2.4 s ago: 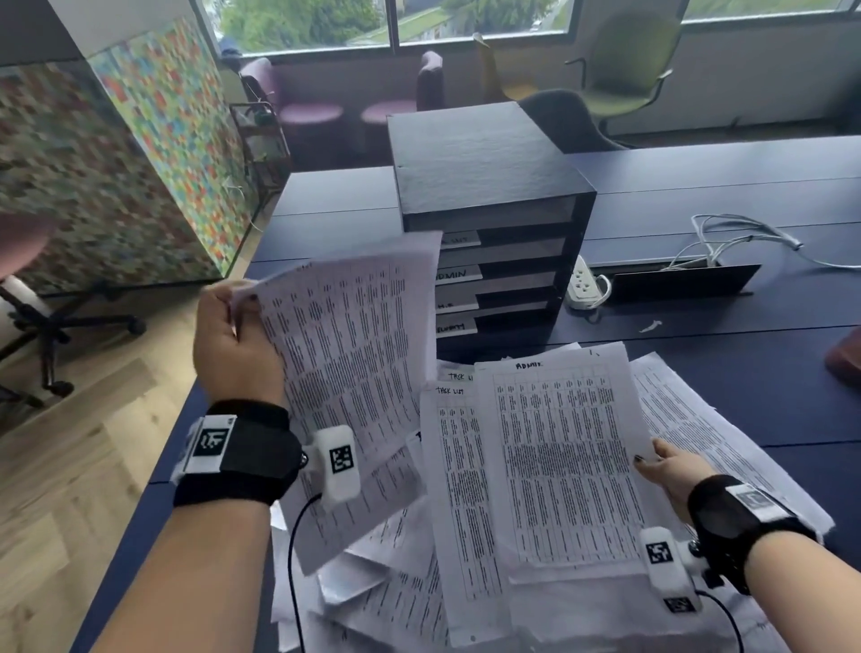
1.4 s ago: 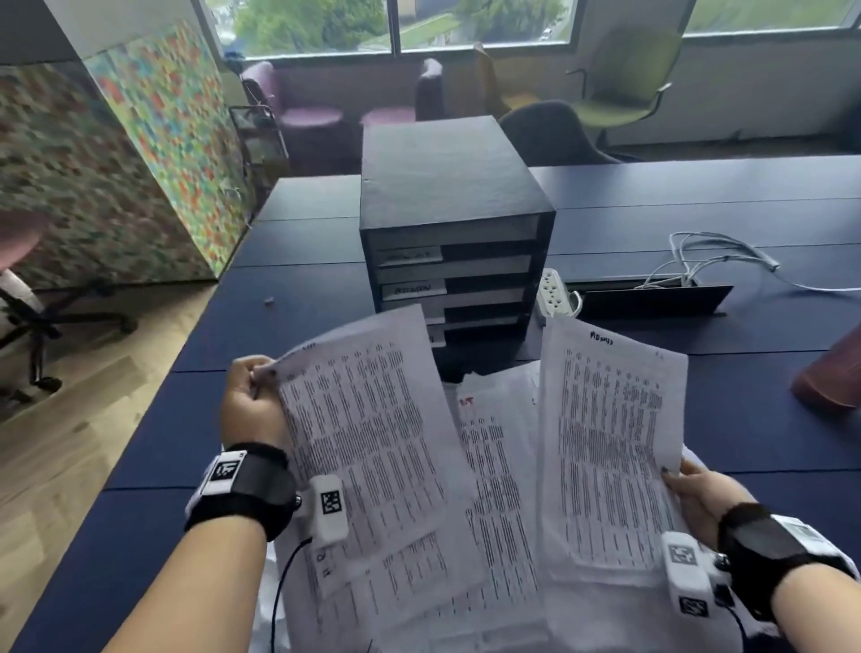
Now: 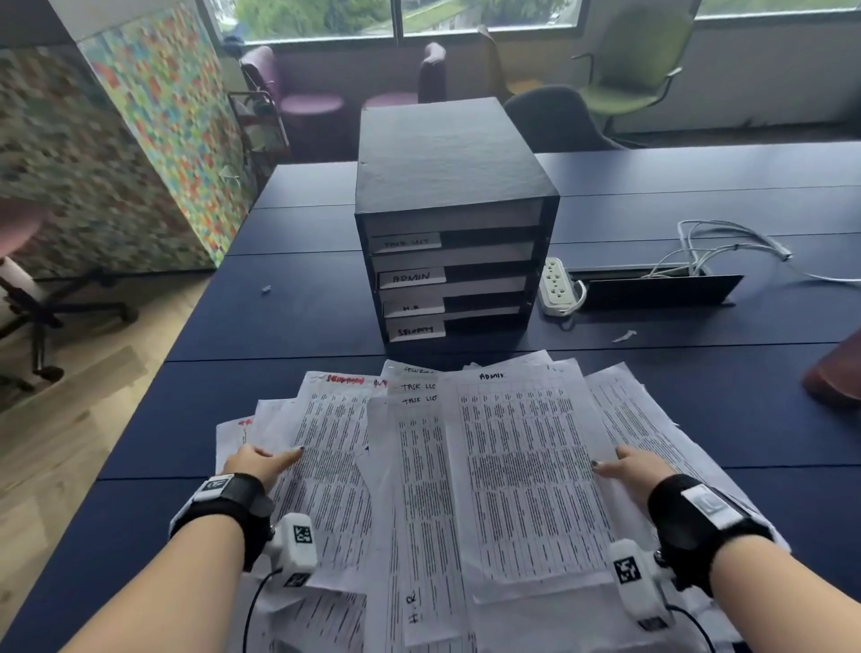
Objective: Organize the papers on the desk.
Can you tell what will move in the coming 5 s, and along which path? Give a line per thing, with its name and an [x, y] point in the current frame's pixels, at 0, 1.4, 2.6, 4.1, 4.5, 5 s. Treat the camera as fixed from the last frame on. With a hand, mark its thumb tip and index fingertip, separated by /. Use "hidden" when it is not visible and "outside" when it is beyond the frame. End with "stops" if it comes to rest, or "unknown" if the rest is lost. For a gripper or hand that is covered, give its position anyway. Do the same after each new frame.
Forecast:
stack of ADMIN papers: [531, 485] [516, 479] [515, 481] [522, 507] [553, 508] [550, 449]
printed sheet with red SECURITY heading: [323, 478] [373, 569] stops
printed sheet with table: hidden [315, 448] [316, 480] [449, 412] [441, 431] [456, 502]
left hand: [303, 451]/[273, 470] [339, 458]/[324, 447] [280, 474]/[244, 484] [348, 473]/[348, 451] [338, 492]/[341, 448] [329, 459]/[341, 432]
right hand: [594, 467]/[597, 462] [576, 470]/[582, 467] [569, 480]/[575, 470] [585, 485]/[584, 469] [587, 480]/[581, 460] [594, 476]/[581, 458]

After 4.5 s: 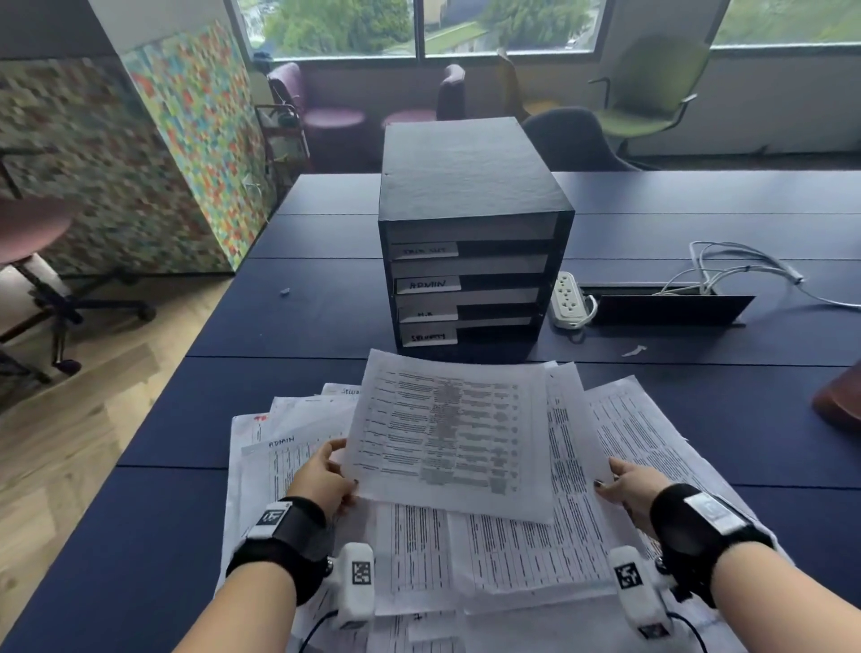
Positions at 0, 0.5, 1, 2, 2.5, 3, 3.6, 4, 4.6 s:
stack of ADMIN papers: [558, 518] [557, 458] [535, 467] [525, 508] [525, 507] [520, 509] [561, 503] [557, 485] [528, 497]
printed sheet with table: [451, 435] [463, 505] [481, 499] [519, 515] [518, 514] [517, 514] [540, 552] hidden hidden
ADMIN sheet with red I.T mark: [276, 474] [276, 474] [276, 474] [292, 483] [296, 479] [301, 423] [380, 366] [467, 492] [511, 503]
left hand: [348, 489]/[352, 446] [341, 455]/[354, 431] [394, 405]/[393, 407] [252, 465]/[244, 451] [263, 456]/[256, 454] [243, 334]/[256, 333] [211, 243]/[207, 262] [365, 374]/[365, 386] [381, 410]/[391, 409]
right hand: [593, 491]/[587, 472] [600, 487]/[588, 469] [581, 478]/[563, 455] [587, 474]/[586, 471] [584, 478]/[581, 472] [578, 490]/[576, 472] [597, 475]/[590, 453] [575, 475]/[562, 447] [573, 477]/[570, 459]

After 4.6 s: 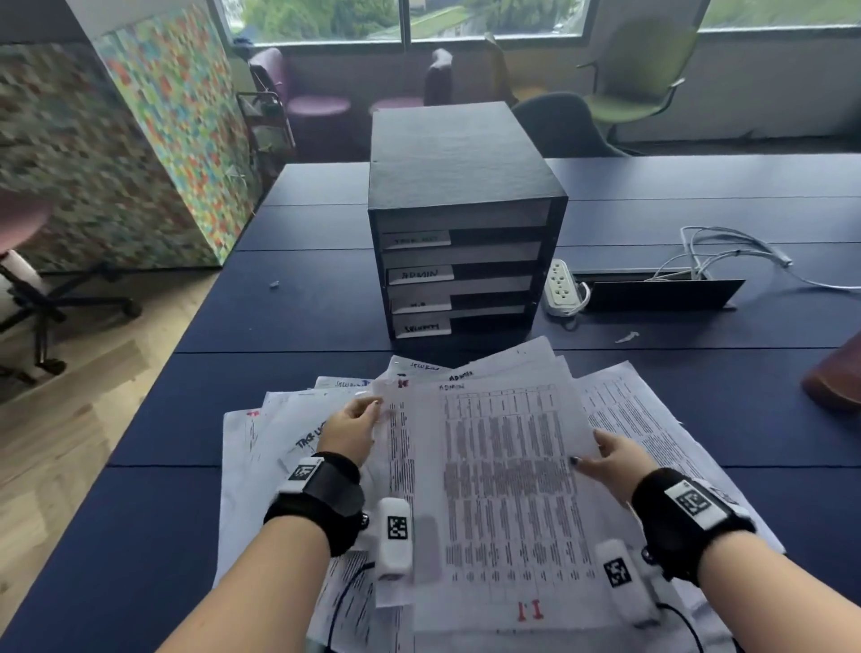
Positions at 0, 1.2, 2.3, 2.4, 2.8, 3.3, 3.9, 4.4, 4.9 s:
stack of ADMIN papers: [525, 485] [529, 499] [568, 507] [573, 504] [553, 482] [537, 483] [531, 499] stops
ADMIN sheet with red I.T mark: [509, 491] [522, 498] [551, 567] [552, 568] [554, 478] [538, 476] [528, 489] stops
printed sheet with large TASK LIST heading: [282, 424] [305, 390] [479, 459] [480, 459] [379, 480] [420, 473] [419, 489] stops
creased sheet with bold TASK LIST heading: [307, 447] [307, 447] [307, 447] [307, 447] [307, 447] [307, 447] [321, 461] [325, 452] [331, 446]
left hand: [376, 402]/[386, 401] [260, 380]/[268, 385] [399, 467]/[417, 452] [395, 471]/[414, 456] [290, 477]/[294, 447] [385, 477]/[391, 452] [299, 460]/[289, 459] [322, 463]/[314, 457] [314, 438]/[316, 455]
right hand: [569, 464]/[566, 446] [587, 471]/[583, 460] [588, 472]/[584, 460] [594, 470]/[588, 453] [624, 467]/[609, 446] [608, 466]/[592, 448] [597, 469]/[589, 454] stops

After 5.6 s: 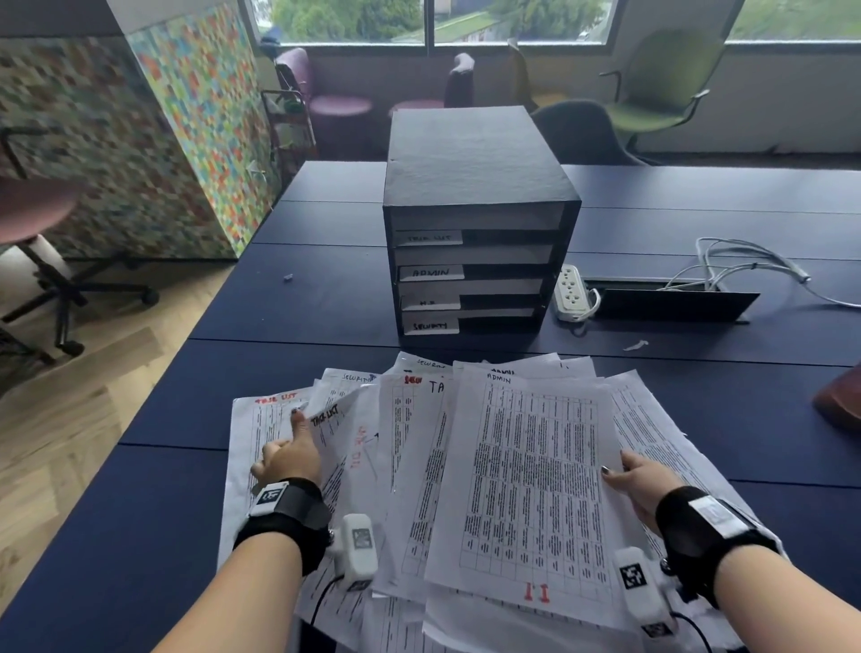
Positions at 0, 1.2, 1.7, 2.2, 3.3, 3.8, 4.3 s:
stack of ADMIN papers: [529, 501] [527, 499] [528, 499] [527, 498] [528, 497] [556, 475] [508, 492]
printed sheet with bold ADMIN heading: hidden hidden [325, 397] [328, 406] [351, 292] [469, 467] [492, 482]
left hand: [296, 412]/[287, 443] [320, 401]/[318, 395] [329, 414]/[327, 427] [335, 429]/[320, 428] [286, 285]/[291, 281] [416, 400]/[413, 392] [429, 425]/[416, 408]
right hand: [603, 476]/[591, 457] [602, 476]/[591, 459] [602, 476]/[592, 461] [600, 476]/[590, 463] [593, 485]/[589, 456] [575, 449]/[573, 435] [540, 462]/[546, 449]

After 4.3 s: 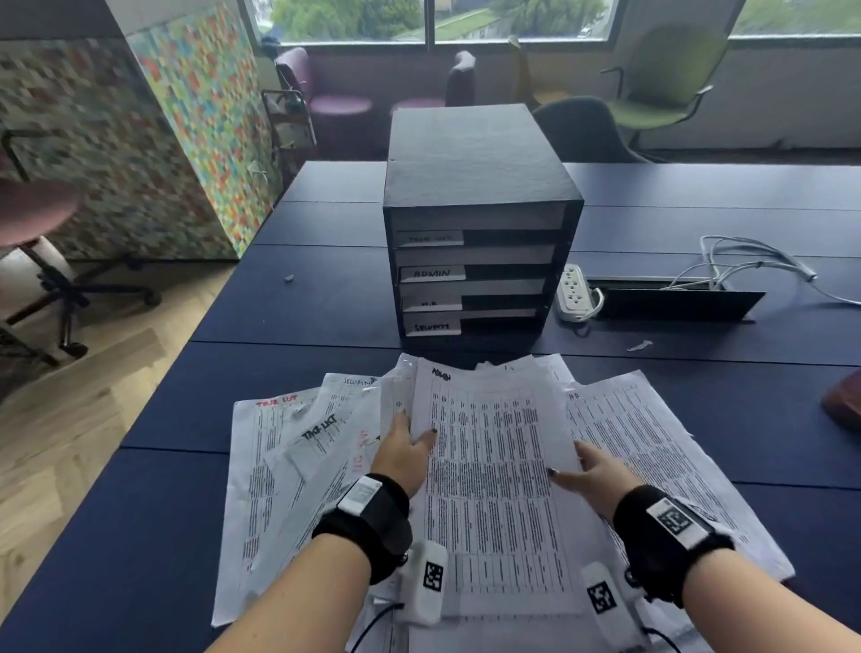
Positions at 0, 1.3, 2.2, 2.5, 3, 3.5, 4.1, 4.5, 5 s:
stack of ADMIN papers: [511, 495] [523, 491] [525, 490] [525, 489] [527, 489] [527, 492] [577, 462] [576, 461] [586, 462]
printed sheet with bold ADMIN heading: [495, 485] [522, 478] [525, 479] [525, 479] [527, 475] [527, 478] [575, 456] [574, 454] [583, 455]
printed sheet with HR heading: hidden hidden [295, 416] [302, 409] [312, 365] [362, 279] [466, 490] [471, 492] [476, 500]
printed sheet with TASK LIST heading: hidden hidden hidden hidden hidden [445, 143] [418, 606] stops
creased sheet with bold TASK LIST heading: [323, 451] [339, 428] [325, 439] [328, 434] [344, 409] [336, 415] [327, 422] stops
left hand: [431, 427]/[418, 411] [308, 432]/[310, 439] [297, 461]/[276, 458] [296, 442]/[304, 458] [306, 398]/[312, 412] [287, 264]/[280, 264] [370, 457]/[331, 423] [390, 456]/[352, 439] [380, 453]/[361, 442]
right hand: [544, 465]/[549, 452] [586, 477]/[586, 461] [583, 479]/[582, 465] [582, 480]/[582, 464] [587, 481]/[586, 452] [586, 480]/[585, 456] [597, 488]/[594, 461] stops

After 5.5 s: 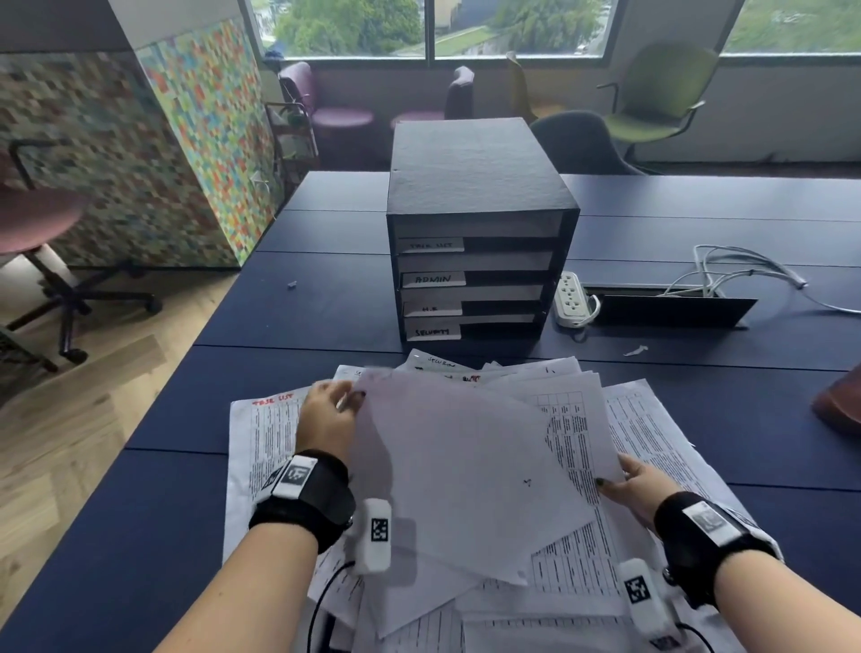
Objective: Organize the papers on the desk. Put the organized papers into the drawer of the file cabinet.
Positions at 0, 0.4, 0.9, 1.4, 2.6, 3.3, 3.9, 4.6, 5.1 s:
stack of ADMIN papers: [572, 464] [562, 446] [565, 440] [567, 452] [570, 451] [576, 471] [566, 415] [557, 426] [485, 430]
printed sheet with bold ADMIN heading: [572, 458] [562, 446] [565, 440] [567, 452] [570, 451] [576, 471] [563, 415] [550, 419] [485, 430]
printed sheet with HR heading: [451, 474] [549, 464] [469, 506] [497, 520] [495, 580] [495, 580] [495, 580] hidden hidden
printed sheet with TASK LIST heading: [424, 586] [424, 586] [424, 586] [424, 586] [546, 351] [456, 455] [462, 440] [386, 485] [385, 508]
left hand: [359, 390]/[361, 394] [435, 380]/[443, 379] [346, 457]/[357, 446] [391, 463]/[406, 439] [417, 324]/[427, 322] [350, 464]/[345, 433] [372, 445]/[348, 419] [322, 428]/[293, 383] [408, 412]/[388, 382]
right hand: [597, 490]/[589, 463] [599, 487]/[592, 463] [592, 486]/[587, 458] [596, 488]/[589, 463] [595, 489]/[590, 461] [595, 485]/[590, 459] [579, 474]/[578, 449] [616, 377]/[603, 366] [519, 376]/[507, 369]

